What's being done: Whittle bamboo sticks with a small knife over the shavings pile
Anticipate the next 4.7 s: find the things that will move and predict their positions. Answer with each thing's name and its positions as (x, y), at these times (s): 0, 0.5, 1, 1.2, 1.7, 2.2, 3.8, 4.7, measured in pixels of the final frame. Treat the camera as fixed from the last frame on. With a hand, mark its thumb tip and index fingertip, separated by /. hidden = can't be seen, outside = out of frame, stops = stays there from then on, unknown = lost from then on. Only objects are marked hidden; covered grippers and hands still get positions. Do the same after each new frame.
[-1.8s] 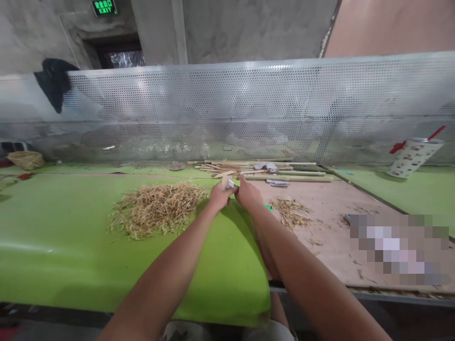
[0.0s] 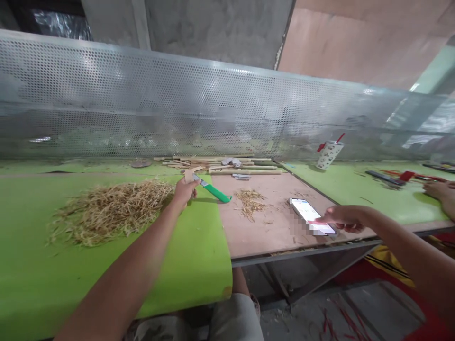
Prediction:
green-handled knife: (213, 190) (211, 190) (211, 188) (210, 187) (210, 183) (211, 181) (216, 180) (203, 181)
short flat bamboo piece: (188, 179) (189, 179) (188, 178) (187, 177) (190, 173) (194, 170) (199, 169) (177, 176)
right hand: (308, 202)/(324, 211) (225, 197)/(227, 193) (225, 192)/(220, 183) (299, 214)/(288, 209) (339, 222)/(334, 218) (325, 193)/(316, 201) (331, 201)/(327, 209) (203, 184)/(199, 179)

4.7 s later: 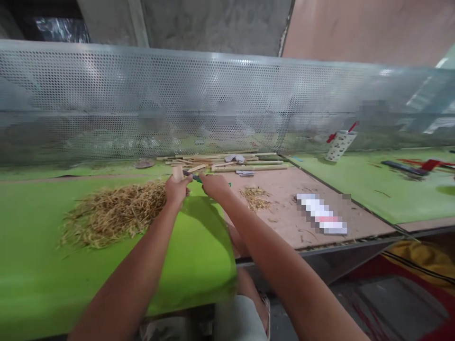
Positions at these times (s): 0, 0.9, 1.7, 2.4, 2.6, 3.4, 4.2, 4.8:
green-handled knife: (205, 180) (217, 180) (210, 186) stops
short flat bamboo piece: (178, 176) (194, 181) (197, 184) stops
left hand: (192, 176)/(186, 177) (202, 186)/(199, 187) unknown
right hand: (204, 183)/(200, 178) (212, 182)/(212, 180) (207, 191)/(205, 171) (206, 189)/(203, 172) (207, 188)/(204, 176) (206, 191)/(204, 170) (206, 188)/(206, 177) (208, 188)/(205, 176)

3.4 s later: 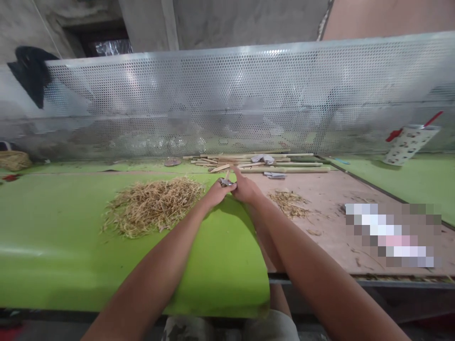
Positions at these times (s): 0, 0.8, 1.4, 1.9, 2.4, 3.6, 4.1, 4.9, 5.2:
short flat bamboo piece: (225, 181) (229, 183) (225, 182) (226, 184) (225, 183) (224, 182) (198, 167) (212, 172) (215, 178)
left hand: (237, 185)/(232, 187) (235, 185)/(230, 194) (236, 182)/(231, 183) (237, 185)/(231, 189) (236, 182)/(230, 189) (235, 181)/(227, 195) (210, 169)/(206, 168) (220, 182)/(215, 176) (232, 184)/(224, 182)
right hand: (232, 190)/(231, 167) (233, 187)/(233, 175) (235, 186)/(232, 174) (235, 187)/(230, 177) (235, 185)/(231, 172) (235, 184)/(233, 174) (234, 198)/(226, 181) (236, 192)/(231, 175) (234, 185)/(234, 168)

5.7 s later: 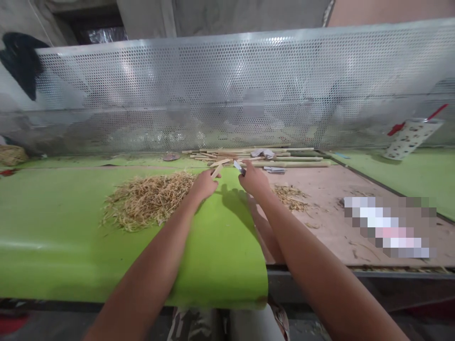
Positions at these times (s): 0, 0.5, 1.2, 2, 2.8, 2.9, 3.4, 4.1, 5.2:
green-handled knife: (245, 173) (252, 169) (246, 174) (238, 181) (236, 181) (236, 182) (238, 181) stops
left hand: (218, 185)/(221, 181) (229, 184)/(231, 180) (221, 182)/(224, 178) (235, 182)/(228, 181) (231, 178)/(226, 185) (233, 180)/(228, 183) (234, 179)/(225, 186) (235, 178)/(225, 183) (223, 178)/(223, 172)
right hand: (242, 175)/(243, 162) (249, 172)/(251, 163) (241, 177)/(242, 169) (233, 181)/(230, 165) (231, 180)/(228, 167) (230, 183)/(227, 165) (234, 180)/(229, 168) (235, 177)/(232, 167) (229, 179)/(229, 168)

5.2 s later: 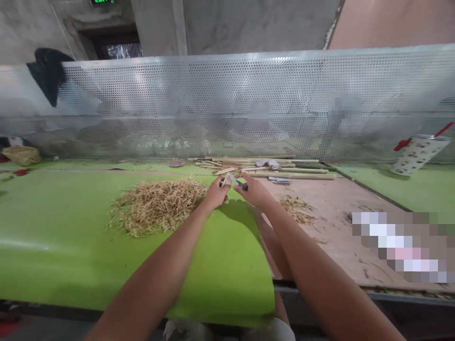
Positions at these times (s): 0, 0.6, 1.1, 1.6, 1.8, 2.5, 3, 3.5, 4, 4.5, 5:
green-handled knife: (245, 187) (244, 189) (242, 192) (243, 188) (242, 187) (243, 191) (245, 185) (251, 181) (246, 185) (244, 185) (247, 198)
short flat bamboo piece: (225, 181) (228, 187) (229, 187) (228, 186) (230, 186) (230, 187) (229, 185) (228, 190) (229, 192) stops
left hand: (229, 187)/(230, 181) (240, 189)/(235, 189) (241, 190)/(234, 190) (241, 185)/(235, 192) (241, 184)/(235, 193) (243, 191)/(235, 196) (241, 187)/(234, 193) (233, 185)/(235, 186) (231, 176)/(233, 177) (232, 180)/(235, 177) (234, 179)/(237, 178)
right hand: (236, 188)/(236, 177) (240, 189)/(237, 177) (237, 195)/(234, 172) (239, 188)/(235, 178) (239, 186)/(235, 182) (239, 192)/(235, 179) (241, 186)/(240, 181) (243, 183)/(246, 177) (240, 176)/(241, 189) (242, 176)/(245, 185) (240, 189)/(246, 199)

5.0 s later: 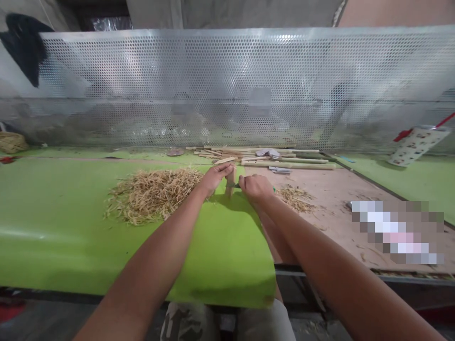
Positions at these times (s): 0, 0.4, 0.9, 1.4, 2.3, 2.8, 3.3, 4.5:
green-handled knife: (247, 187) (249, 193) (246, 176) (247, 177) (248, 180) (253, 170) (245, 178) (248, 179)
short flat bamboo piece: (230, 183) (230, 183) (229, 183) (230, 184) (232, 184) (234, 174) hidden (228, 168)
left hand: (235, 168)/(238, 166) (233, 167)/(235, 164) (233, 167)/(236, 166) (235, 168)/(236, 167) (238, 168)/(240, 167) (235, 180)/(239, 177) unknown
right hand: (240, 178)/(246, 188) (237, 189)/(245, 196) (247, 168)/(249, 179) unknown

